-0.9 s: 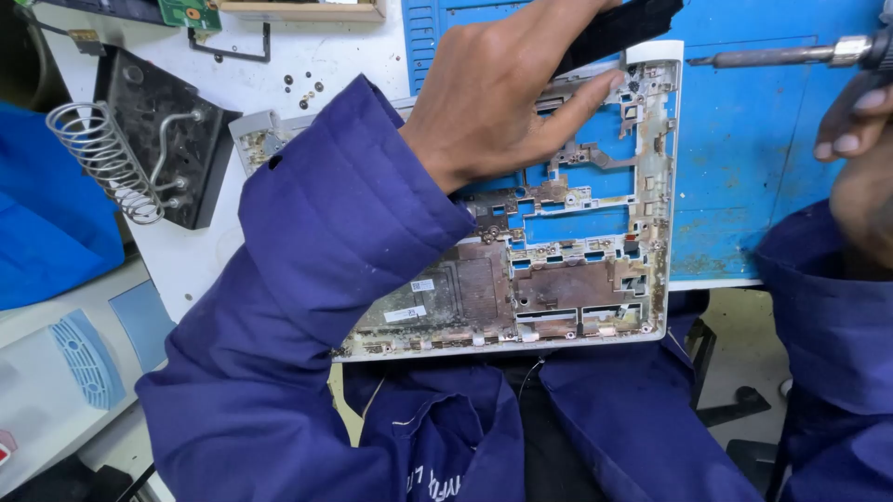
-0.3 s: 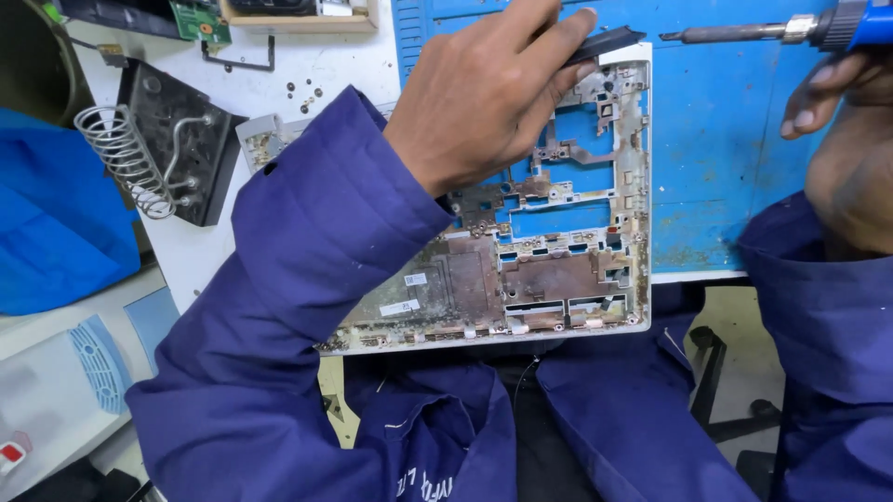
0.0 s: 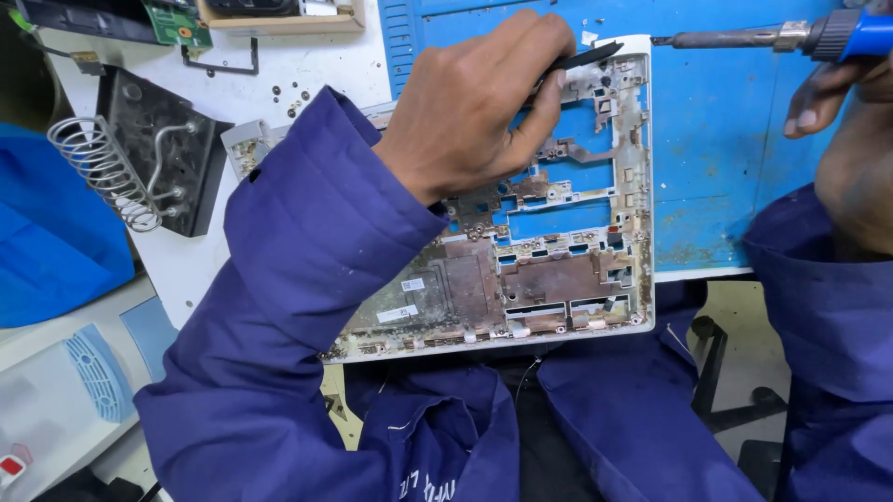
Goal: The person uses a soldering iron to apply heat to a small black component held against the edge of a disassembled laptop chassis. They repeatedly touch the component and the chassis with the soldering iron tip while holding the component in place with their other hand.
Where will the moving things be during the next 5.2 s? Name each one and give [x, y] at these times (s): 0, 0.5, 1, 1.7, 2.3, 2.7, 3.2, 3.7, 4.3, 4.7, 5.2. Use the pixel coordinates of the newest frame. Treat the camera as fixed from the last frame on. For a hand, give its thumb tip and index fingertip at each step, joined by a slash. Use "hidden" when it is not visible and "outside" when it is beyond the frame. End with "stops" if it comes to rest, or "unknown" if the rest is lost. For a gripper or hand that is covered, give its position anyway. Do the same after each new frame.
blue-handled soldering iron: [793, 36] [752, 44] [756, 45] [746, 51] [747, 55] [739, 59] [730, 60] [726, 63] [720, 66] [718, 68] [713, 70]
black plastic strip: [576, 60] [569, 63] [571, 64] [568, 65] [565, 68] stops
left hand: [558, 74]/[563, 60] [557, 76]/[560, 64] [552, 76]/[568, 55] [543, 69]/[555, 60] [541, 68]/[554, 63] [540, 69]/[549, 65] [540, 70]/[546, 63] [536, 68]/[541, 69] [538, 71]/[547, 67] stops
right hand: outside/[840, 58] [851, 94]/[821, 74] [849, 92]/[788, 84] [840, 103]/[835, 36] [830, 99]/[824, 41] [821, 104]/[814, 44] [806, 92]/[801, 48] [800, 97]/[796, 49] [796, 101]/[788, 54] [792, 106]/[787, 55] [782, 109]/[778, 61]

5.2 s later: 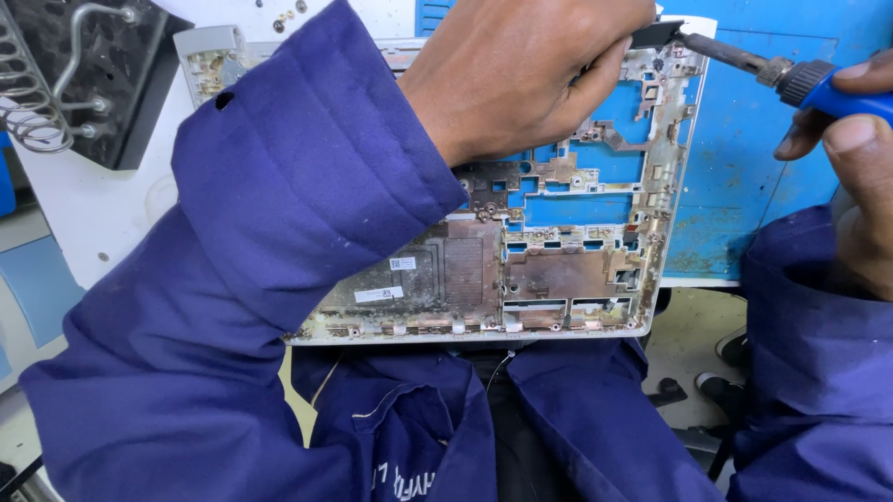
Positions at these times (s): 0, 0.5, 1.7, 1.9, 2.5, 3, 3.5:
blue-handled soldering iron: [774, 72] [771, 74] [761, 82] [760, 82] [758, 84] [751, 87] [749, 89]
right hand: [844, 127]/[841, 76] [841, 126]/[838, 74] [816, 146]/[821, 88] [815, 149]/[820, 91] [815, 147]/[811, 95] [799, 151]/[806, 96] [795, 148]/[804, 98]

